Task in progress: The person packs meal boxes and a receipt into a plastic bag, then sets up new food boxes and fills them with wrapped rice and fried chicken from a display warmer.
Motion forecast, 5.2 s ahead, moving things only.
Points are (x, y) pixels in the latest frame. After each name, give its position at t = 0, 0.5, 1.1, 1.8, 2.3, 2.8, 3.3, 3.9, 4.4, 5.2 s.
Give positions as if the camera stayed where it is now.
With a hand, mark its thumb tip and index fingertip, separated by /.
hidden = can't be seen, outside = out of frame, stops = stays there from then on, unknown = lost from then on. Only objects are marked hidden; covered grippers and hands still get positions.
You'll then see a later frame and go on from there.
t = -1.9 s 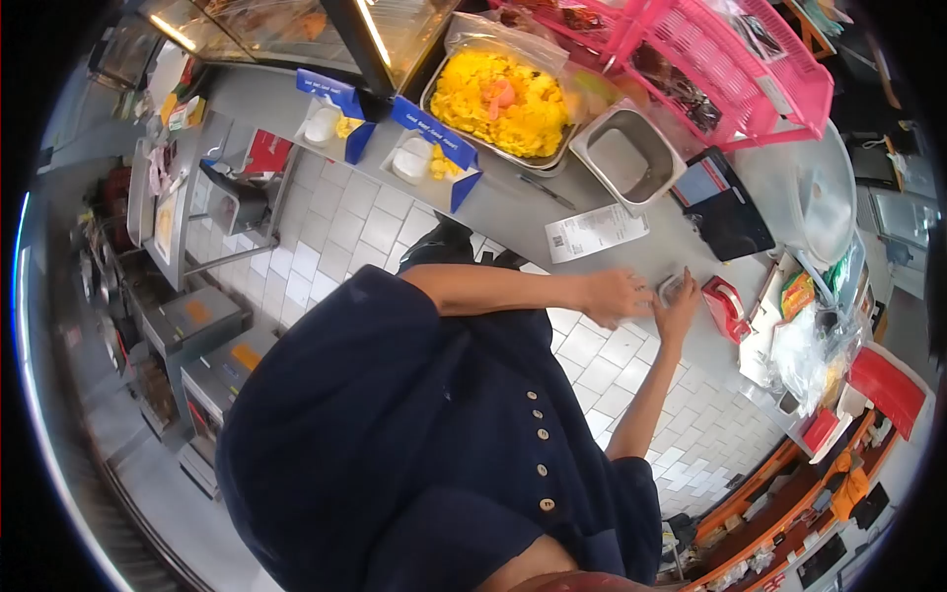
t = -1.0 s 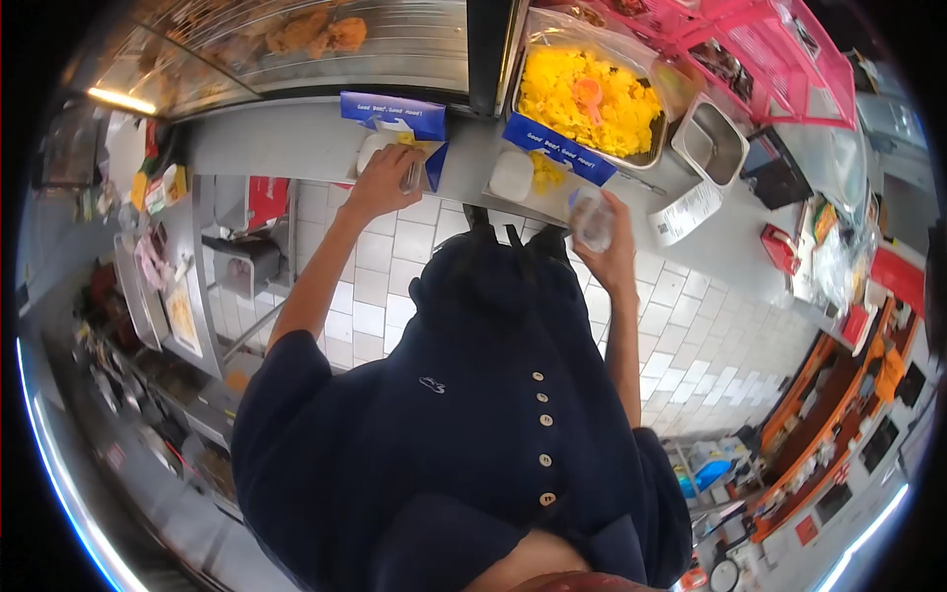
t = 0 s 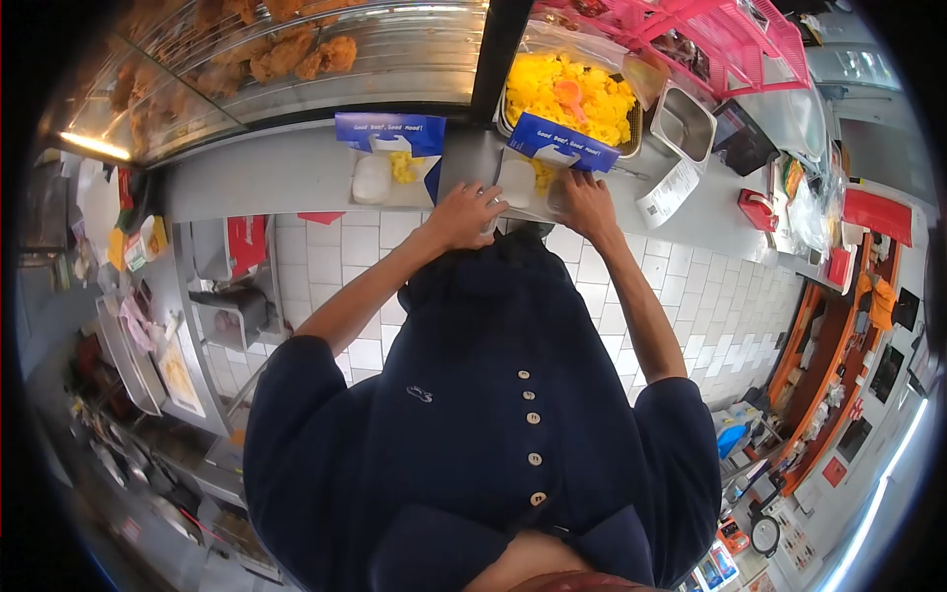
clear lidded cup of brown food: (485, 216) (482, 216) (481, 215) (466, 204) (469, 202) (394, 192) (427, 174) stops
white paper receipt: (669, 194) (669, 194) (669, 194) (669, 194) (669, 194) (669, 194) (669, 194) (669, 194) (669, 194) (649, 193)
left hand: (488, 236)/(503, 208) (486, 237)/(502, 205) (485, 235)/(502, 204) (475, 220)/(484, 186) (489, 225)/(474, 159) (356, 183)/(351, 167) (364, 191)/(361, 169) (365, 191)/(362, 170) (361, 181)/(353, 181) (649, 197)/(661, 183)
right hand: (560, 217)/(565, 172) (552, 214)/(565, 169) (563, 219)/(564, 173) (581, 200)/(567, 180) (471, 202)/(475, 179) (404, 192)/(405, 186) (425, 175)/(440, 173) (435, 168)/(445, 163) (458, 178)/(476, 179) (649, 210)/(646, 201)

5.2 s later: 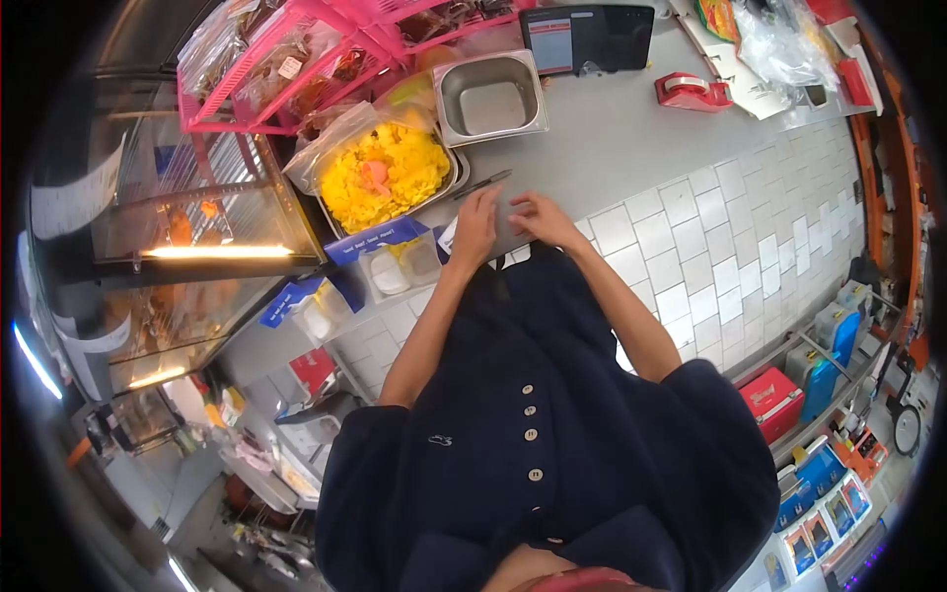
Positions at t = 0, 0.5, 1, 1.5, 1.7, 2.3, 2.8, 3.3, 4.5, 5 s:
white paper receipt: (481, 218) (477, 215) (520, 216) (546, 199) (559, 221) (561, 169) (558, 178) stops
ballpoint pen: (482, 184) (482, 184) (482, 184) (482, 184) (482, 184) (476, 186) (588, 179) (578, 193) (572, 153) (572, 168)
left hand: (497, 209)/(498, 185) (444, 188)/(456, 178) (514, 209)/(504, 192) (543, 217)/(539, 196) (547, 237)/(553, 223) (540, 230)/(542, 209) (540, 229)/(539, 206) (535, 227)/(538, 208) (538, 224)/(545, 198) (497, 242)/(497, 248)
right hand: (515, 215)/(516, 203) (482, 233)/(476, 218) (522, 199)/(520, 202) (590, 205)/(564, 211) (589, 172)/(573, 168) (502, 189)/(494, 179) (573, 185)/(577, 182) (561, 186)/(567, 180) (567, 163)/(582, 150) (608, 142)/(610, 139)

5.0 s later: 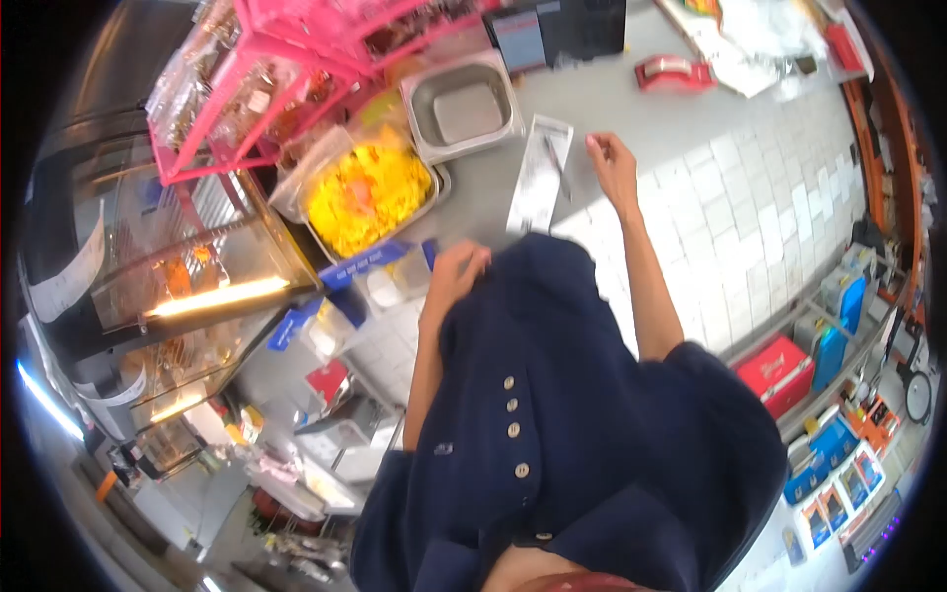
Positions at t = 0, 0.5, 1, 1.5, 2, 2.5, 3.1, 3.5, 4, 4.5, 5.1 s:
blue cardboard meal box: (382, 277) (382, 277) (382, 277) (382, 277) (382, 277) (382, 277) (372, 270) (366, 280) (393, 274) (409, 277) (431, 283)
red sauce packet: hidden hidden hidden hidden (372, 331) (369, 281) (359, 287) hidden hidden hidden hidden
green sauce packet: hidden hidden hidden hidden outside (440, 263) (358, 279) hidden hidden hidden hidden
left hand: (482, 256)/(483, 261) (241, 147)/(245, 137) (249, 108)/(247, 111) (213, 109)/(218, 101) (351, 324)/(360, 322) (397, 297)/(376, 280) (372, 292)/(365, 285) (335, 304)/(323, 294) (375, 274)/(339, 264) (365, 298)/(355, 268) (397, 312)/(394, 300)
right hand: (588, 140)/(590, 136) outside outside outside outside (442, 254)/(435, 240) (376, 286)/(372, 281) (380, 296)/(362, 290) (399, 257)/(408, 230) (459, 260)/(440, 225) (489, 273)/(459, 275)

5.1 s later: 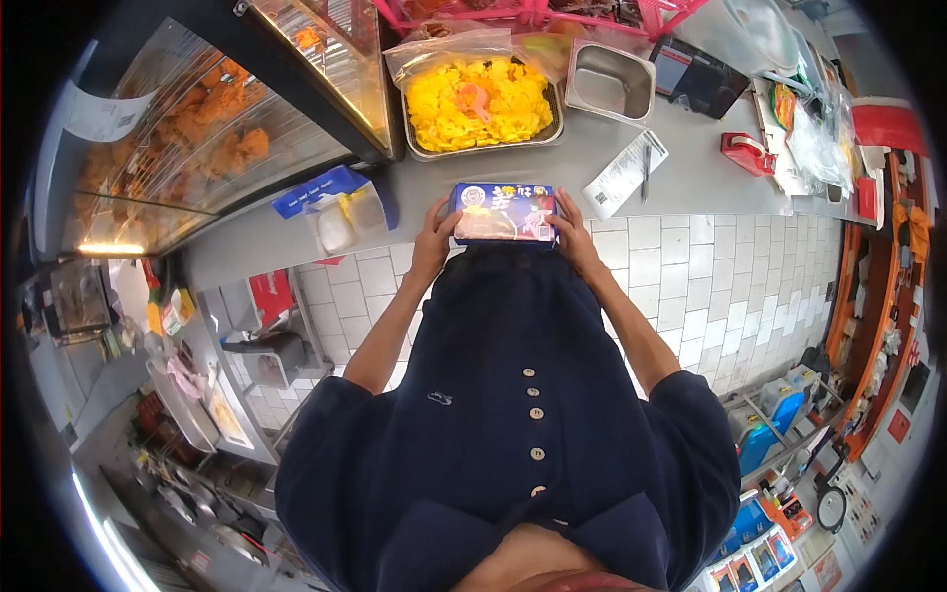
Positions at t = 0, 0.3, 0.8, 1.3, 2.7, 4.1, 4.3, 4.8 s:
blue cardboard meal box: (503, 213) (504, 215) (520, 215) (542, 191) (574, 208) (687, 179) (701, 169) (704, 165)
left hand: (445, 230)/(461, 211) (465, 231)/(461, 209) (517, 223)/(517, 181) (532, 181)/(531, 167) (564, 198)/(544, 182) (695, 124)/(673, 107) (629, 23)/(617, 17) (436, 26)/(427, 27)
right hand: (561, 229)/(545, 214) (557, 236)/(551, 218) (559, 216)/(557, 214) (713, 145)/(710, 141) (712, 189)/(709, 189) (727, 181)/(720, 167) (732, 173)/(723, 168) (746, 186)/(741, 182)

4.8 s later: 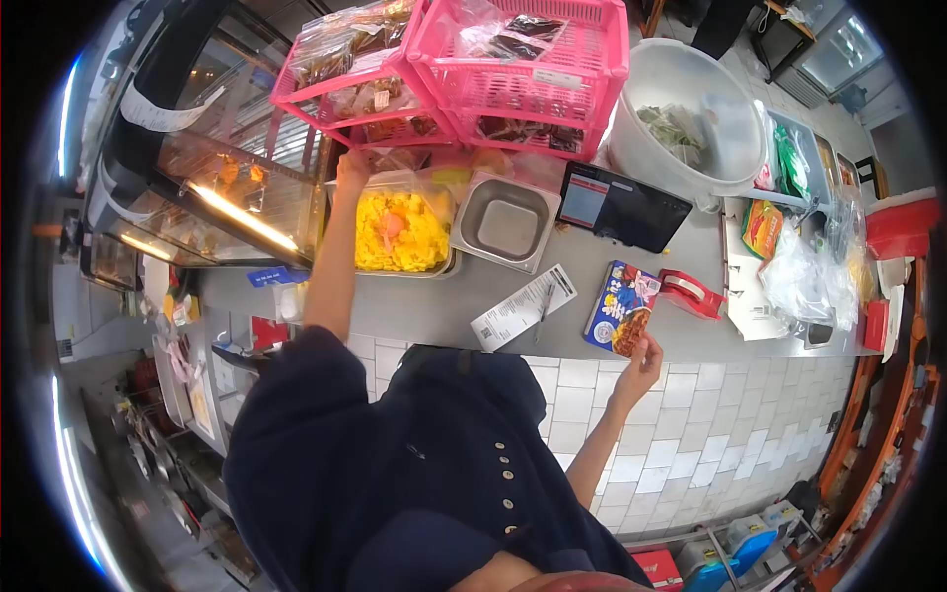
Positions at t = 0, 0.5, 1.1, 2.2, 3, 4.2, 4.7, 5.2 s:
red sauce packet: hidden hidden (326, 175) (266, 317) (274, 289) (283, 287) (274, 293) (264, 300)
green sauce packet: hidden hidden hidden hidden (277, 319) (287, 283) hidden hidden
left hand: (374, 153)/(371, 152) (386, 156)/(380, 158) (329, 182)/(327, 184) (265, 323)/(262, 319) (276, 289)/(269, 287) (278, 289)/(277, 286) (259, 286)/(238, 272) (258, 289)/(240, 270)
right hand: (645, 340)/(646, 334) (598, 325)/(598, 319) (669, 194)/(668, 199) (676, 104)/(673, 91) (278, 316)/(282, 308) (290, 308)/(291, 303) (278, 297)/(280, 281) (290, 293)/(296, 274)

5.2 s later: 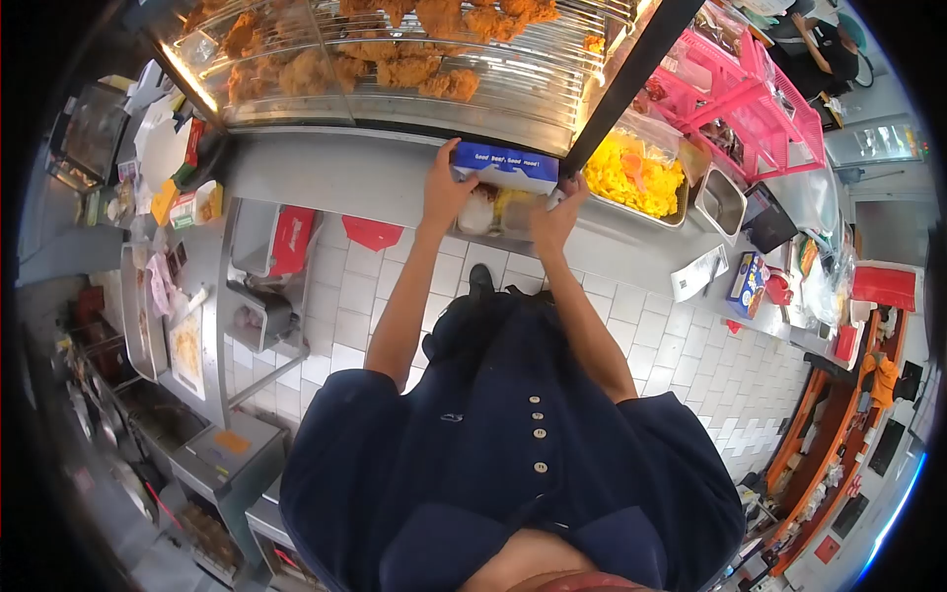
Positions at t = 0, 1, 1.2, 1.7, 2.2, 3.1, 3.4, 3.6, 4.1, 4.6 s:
blue cardboard meal box: (503, 188) (495, 226) (496, 226) (539, 222) (616, 257) (701, 278) (697, 281) (703, 282) (736, 298) (741, 317)
left hand: (475, 174)/(455, 136) (442, 238)/(453, 217) (444, 241)/(449, 218) (524, 254)/(519, 200) (621, 257)/(607, 246) (705, 280)/(687, 263) (698, 284)/(684, 271) (704, 285)/(692, 274) (743, 300)/(728, 281) (762, 319)/(748, 303)
right hand: (543, 194)/(579, 174) (543, 253)/(534, 238) (543, 263)/(535, 241) (563, 244)/(573, 251) (625, 277)/(640, 274) (788, 292)/(786, 293) (796, 301)/(793, 302) (785, 301)/(786, 303) (768, 315)/(764, 313) (741, 313)/(719, 304)

